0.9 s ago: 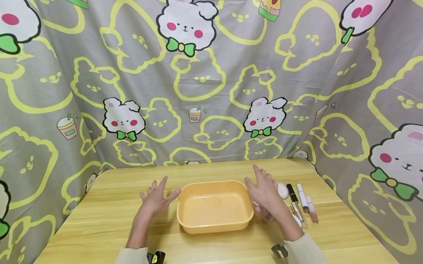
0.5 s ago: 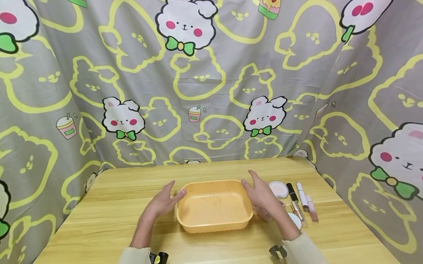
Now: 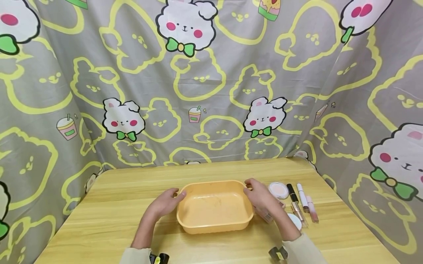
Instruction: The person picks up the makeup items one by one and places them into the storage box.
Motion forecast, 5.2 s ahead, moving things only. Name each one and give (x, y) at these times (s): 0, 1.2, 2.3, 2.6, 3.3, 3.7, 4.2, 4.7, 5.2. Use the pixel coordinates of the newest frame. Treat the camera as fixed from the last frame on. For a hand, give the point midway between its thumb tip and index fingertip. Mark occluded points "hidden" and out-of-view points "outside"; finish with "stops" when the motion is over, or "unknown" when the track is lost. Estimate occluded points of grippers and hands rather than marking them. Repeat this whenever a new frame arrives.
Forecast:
left hand: (180, 192) (184, 199) stops
right hand: (246, 186) (246, 191) (253, 182) (259, 180) (264, 192) (264, 195) (264, 198) (264, 201) (265, 203)

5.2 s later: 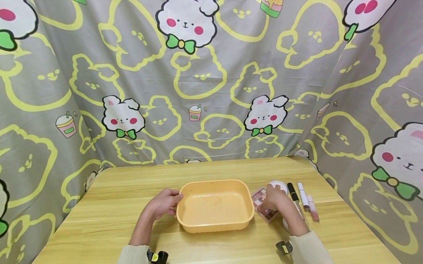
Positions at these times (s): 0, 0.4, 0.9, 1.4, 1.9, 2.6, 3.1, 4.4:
square eyeshadow palette: (267, 205) (267, 205) (267, 205) (267, 205) (266, 204) (265, 202) (264, 200) (263, 192)
right hand: (266, 202) (267, 200) (266, 202) (266, 202) (266, 202) (268, 194) (271, 190) (272, 181)

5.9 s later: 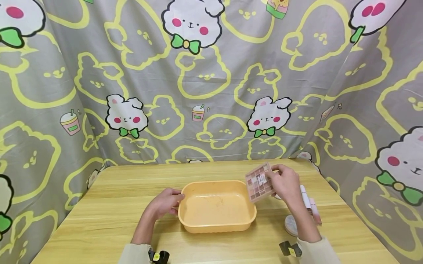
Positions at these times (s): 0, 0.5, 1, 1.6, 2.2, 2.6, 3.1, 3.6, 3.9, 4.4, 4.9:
square eyeshadow palette: (260, 183) (251, 188) (243, 192) (232, 198) (224, 201) (219, 203) (213, 203) (211, 204) (209, 204) (209, 204) (206, 205)
right hand: (269, 172) (261, 176) (250, 179) (238, 187) (229, 192) (224, 195) (219, 195) (218, 195) (217, 195) stops

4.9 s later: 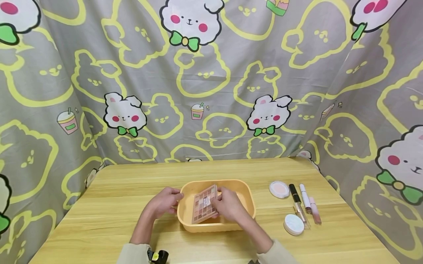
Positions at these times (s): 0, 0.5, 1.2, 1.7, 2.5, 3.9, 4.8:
right hand: (214, 197) (212, 199) (211, 203) (211, 206) (211, 210) (212, 212) (213, 207)

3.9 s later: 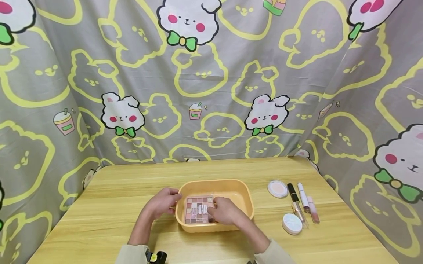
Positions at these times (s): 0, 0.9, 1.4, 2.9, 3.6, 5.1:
right hand: (210, 212) (211, 207) (211, 202) (237, 179) (249, 174) (271, 178)

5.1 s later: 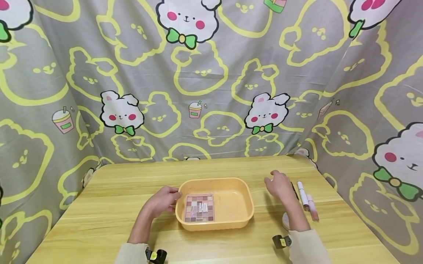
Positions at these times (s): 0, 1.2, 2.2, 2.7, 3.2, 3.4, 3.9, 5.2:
round pink blush compact: hidden (276, 187) hidden hidden (274, 197) stops
right hand: (271, 176) (270, 193) unknown

